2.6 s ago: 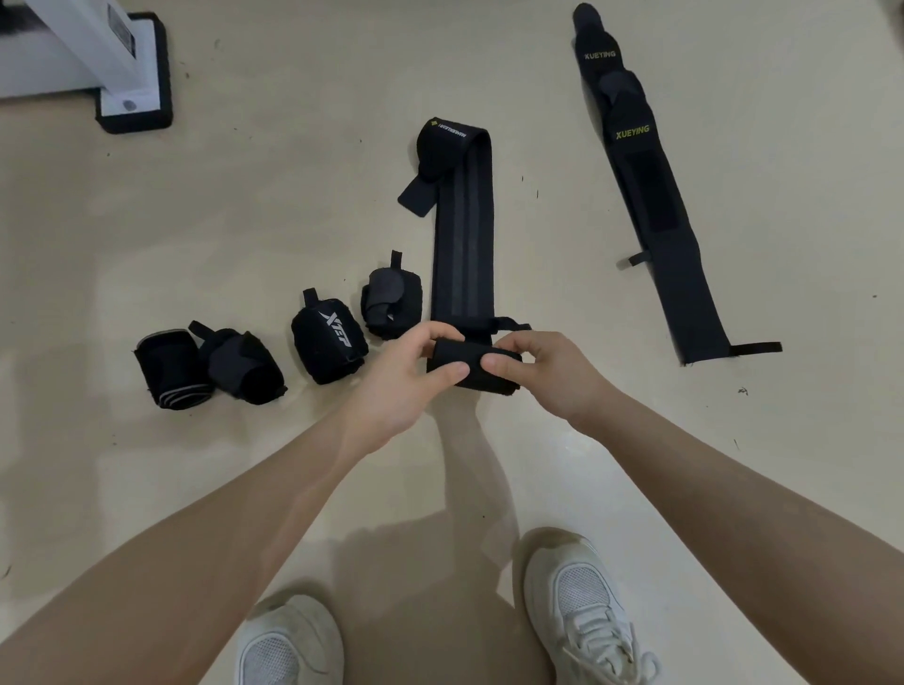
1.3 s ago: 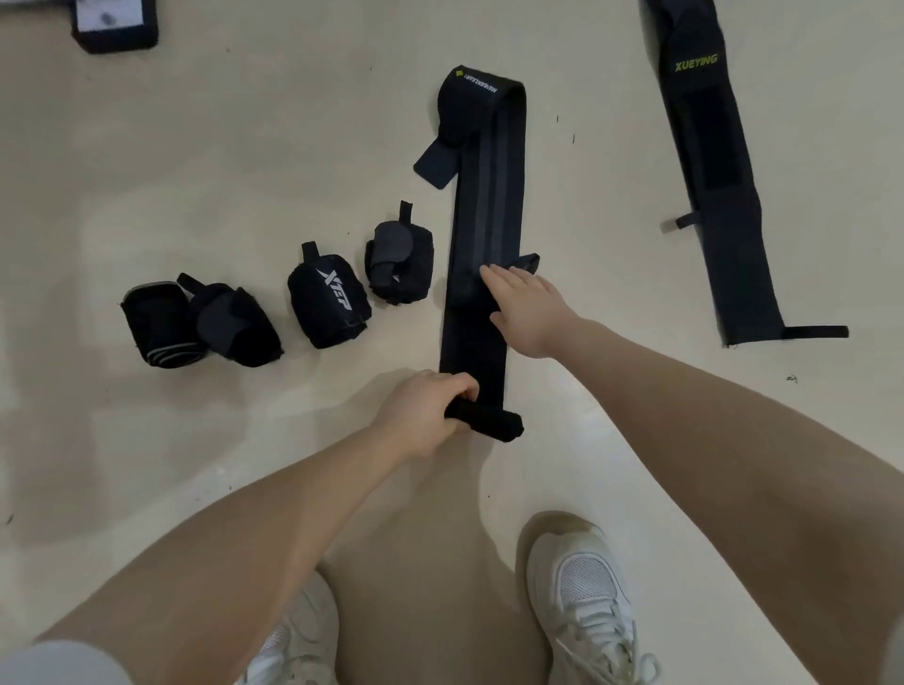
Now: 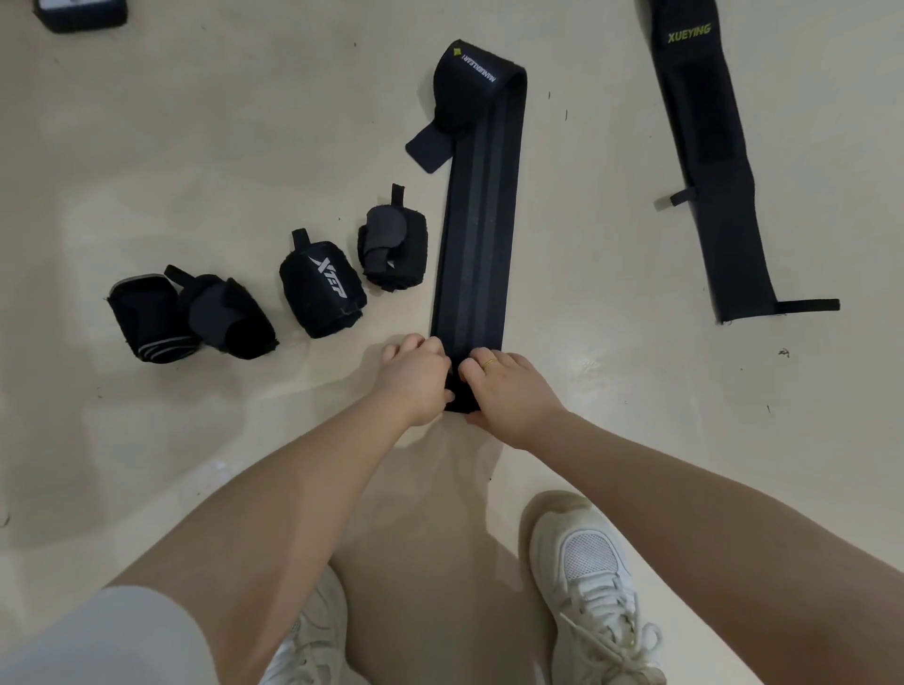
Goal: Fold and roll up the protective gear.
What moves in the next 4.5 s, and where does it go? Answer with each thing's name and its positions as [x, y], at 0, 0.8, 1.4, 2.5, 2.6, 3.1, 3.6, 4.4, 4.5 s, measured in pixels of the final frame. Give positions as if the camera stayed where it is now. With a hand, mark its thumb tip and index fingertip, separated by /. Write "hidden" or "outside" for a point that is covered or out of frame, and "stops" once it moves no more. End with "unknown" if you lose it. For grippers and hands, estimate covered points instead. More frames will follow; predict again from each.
black wrist wrap with grey stripes: [477, 233] [478, 222] [479, 214] [493, 214] [493, 214] [506, 264] [430, 263] [409, 270] [409, 283]
left hand: [457, 381]/[452, 362] [456, 355]/[463, 332] [455, 317]/[447, 299] [457, 277]/[452, 286] [460, 280]/[457, 285] [492, 290]/[493, 287] [439, 286]/[427, 235] [330, 171]/[366, 176] [318, 176]/[372, 190]
right hand: [464, 406]/[462, 365] [481, 360]/[470, 342] [475, 345]/[474, 319] [499, 295]/[502, 277] [504, 284]/[505, 268] [517, 302]/[497, 308] [481, 270]/[496, 233] [425, 131]/[424, 173] [411, 134]/[435, 160]

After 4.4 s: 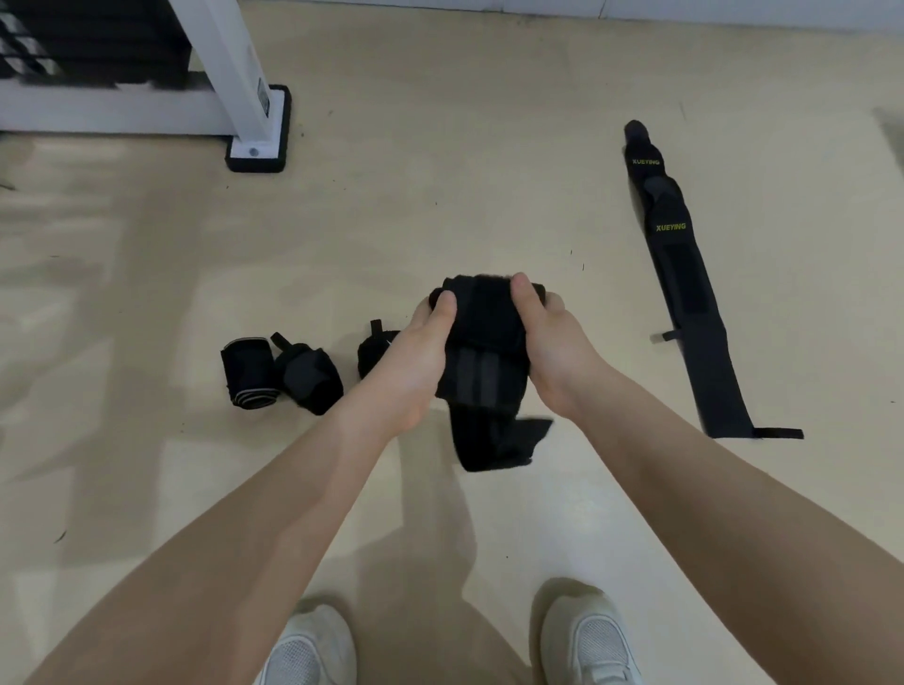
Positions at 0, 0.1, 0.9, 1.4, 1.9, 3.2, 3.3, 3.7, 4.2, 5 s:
black wrist wrap with grey stripes: [486, 353] [485, 362] [491, 351] [493, 346] [479, 346] [454, 338] [441, 338] [461, 343] [477, 369] [479, 372]
left hand: [455, 285]/[462, 291] [450, 288]/[462, 299] [495, 331]/[480, 277] [506, 312]/[489, 302] [444, 287]/[470, 305] [438, 281]/[430, 276] [425, 275]/[407, 263] [465, 335]/[447, 282] [480, 363]/[462, 294] [492, 359]/[475, 313]
right hand: [515, 271]/[503, 294] [507, 272]/[512, 287] [514, 271]/[479, 302] [511, 301]/[509, 280] [500, 314]/[507, 283] [457, 373]/[442, 372] [468, 375]/[449, 381] [525, 265]/[493, 274] [494, 316]/[480, 309] [496, 310]/[471, 328]

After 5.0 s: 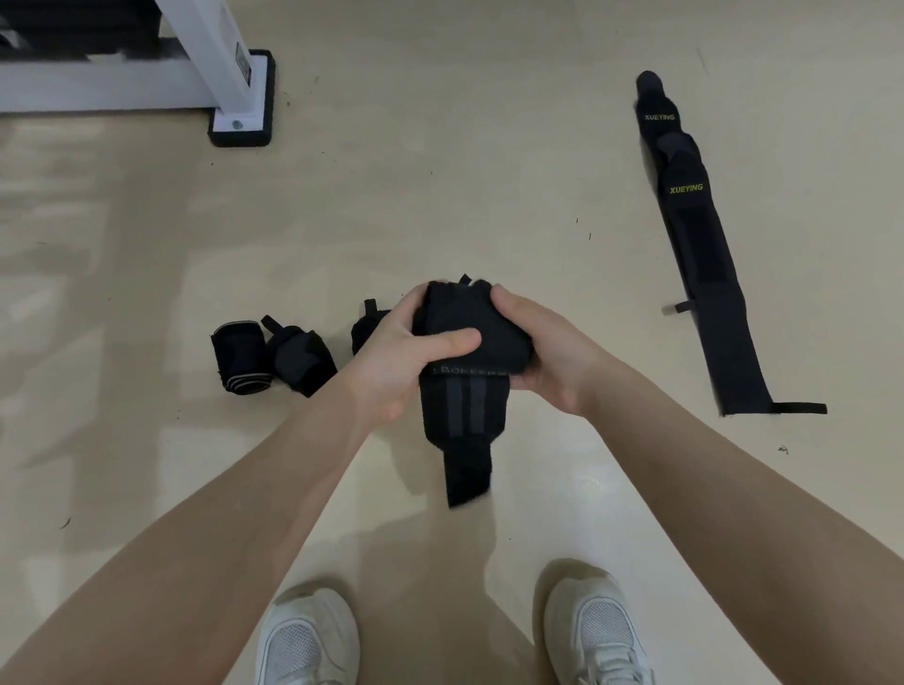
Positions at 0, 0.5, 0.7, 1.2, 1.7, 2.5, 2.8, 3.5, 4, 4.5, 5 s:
black wrist wrap with grey stripes: [470, 353] [479, 345] [481, 342] [445, 326] [460, 323] [487, 356] [498, 374] [536, 342] [538, 322] [506, 318] [503, 317]
left hand: [482, 339]/[465, 290] [470, 309]/[473, 315] [471, 319]/[468, 313] [439, 311]/[421, 298] [466, 318]/[437, 287] [492, 306]/[484, 313] [506, 345]/[484, 329] [530, 333]/[561, 382] [465, 333]/[473, 335] [445, 338]/[438, 302] [458, 333]/[470, 332]
right hand: [486, 286]/[462, 306] [481, 349]/[492, 294] [488, 364]/[485, 289] [488, 377]/[474, 360] [484, 336]/[489, 339] [487, 304]/[490, 320] [504, 322]/[503, 341] [555, 369]/[545, 301] [526, 318]/[539, 305] [505, 310]/[530, 302] [496, 349]/[504, 364]

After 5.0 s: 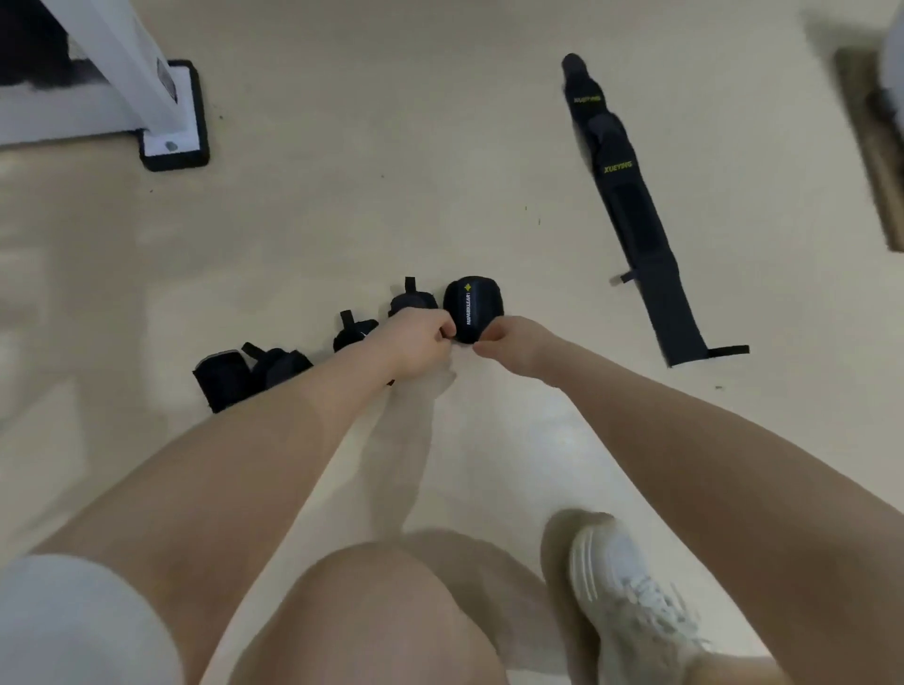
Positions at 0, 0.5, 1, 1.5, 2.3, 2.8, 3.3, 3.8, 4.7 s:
black XUEYING wrist wraps: [637, 222] [637, 222] [637, 222] [636, 224] [596, 254] [625, 241] [638, 214] [625, 232] [627, 231]
left hand: [442, 338]/[451, 333] [587, 301]/[584, 278] [688, 298]/[680, 263] [669, 237]/[663, 254] [624, 336]/[640, 355] [655, 289]/[666, 284] [673, 265]/[680, 254] [680, 305]/[666, 290] [676, 310]/[674, 290]
right hand: [478, 347]/[487, 359] [583, 338]/[585, 315] [721, 284]/[702, 270] [684, 256]/[662, 234] [660, 317]/[651, 314] [690, 282]/[687, 261] [713, 263]/[713, 262] [691, 300]/[699, 282] [685, 312]/[671, 297]

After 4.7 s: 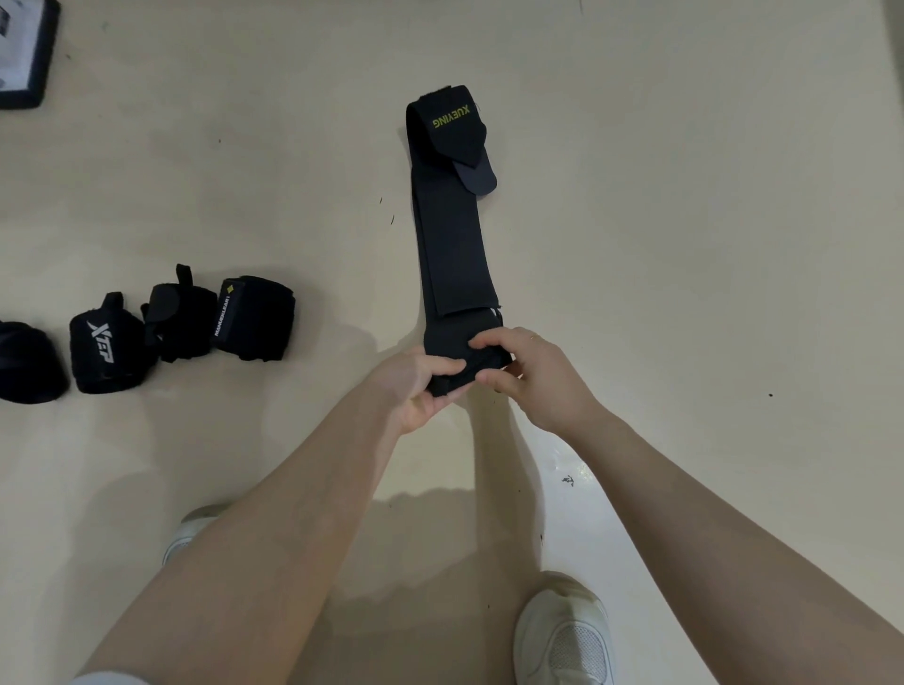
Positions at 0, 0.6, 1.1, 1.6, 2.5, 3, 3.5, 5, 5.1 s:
left hand: [468, 368]/[472, 340] [479, 374]/[482, 364] [462, 379]/[470, 376] [466, 373]/[471, 363] [458, 351]/[451, 355] [444, 359]/[419, 368] [471, 399]/[469, 366] [451, 354]/[452, 352] [451, 356]/[452, 356]
right hand: [479, 374]/[469, 348] [492, 365]/[506, 354] [489, 369]/[488, 376] [482, 370]/[484, 369] [493, 349]/[490, 361] [474, 379]/[482, 379] [480, 382]/[487, 383] [487, 370]/[492, 380] [495, 354]/[495, 376]

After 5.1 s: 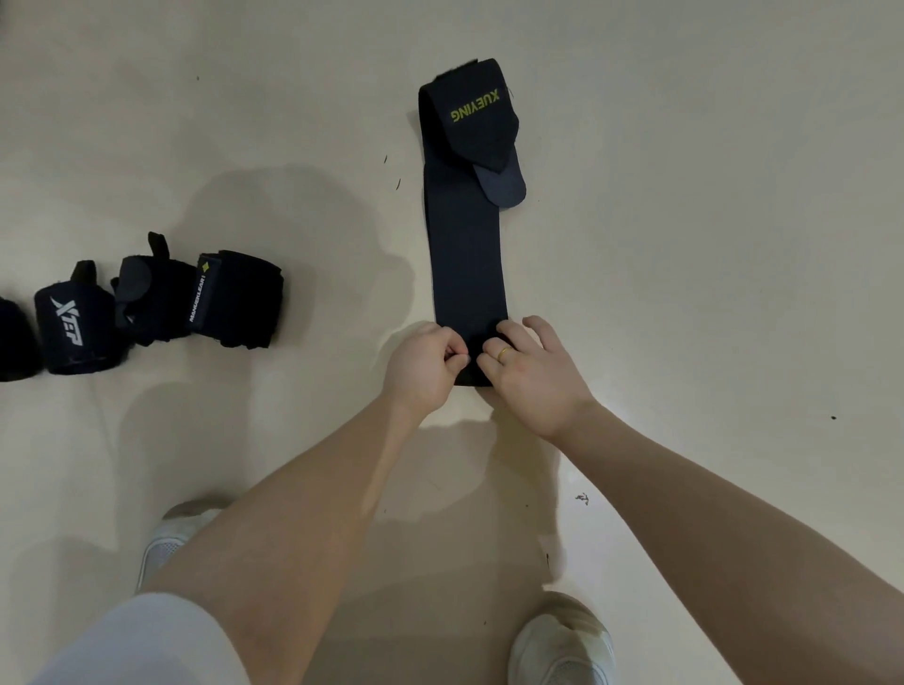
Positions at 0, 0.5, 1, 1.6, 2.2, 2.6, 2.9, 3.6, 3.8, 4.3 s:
black XUEYING wrist wraps: [468, 226] [466, 217] [464, 207] [494, 225] [548, 251] [531, 300] [406, 292] [317, 317] [311, 271] [233, 207]
left hand: [459, 351]/[459, 350] [462, 334]/[455, 324] [447, 310]/[447, 314] [464, 306]/[445, 287] [483, 298]/[480, 317] [469, 291]/[475, 279] [416, 266]/[437, 228] [271, 195]/[267, 148] [232, 164]/[264, 150] [173, 154]/[200, 148]
right hand: [508, 358]/[507, 378] [484, 325]/[480, 326] [479, 322]/[475, 309] [488, 338]/[488, 323] [489, 288]/[501, 284] [451, 301]/[454, 311] [402, 312]/[382, 298] [311, 317]/[322, 302] [330, 246]/[426, 168] [284, 316]/[312, 320]

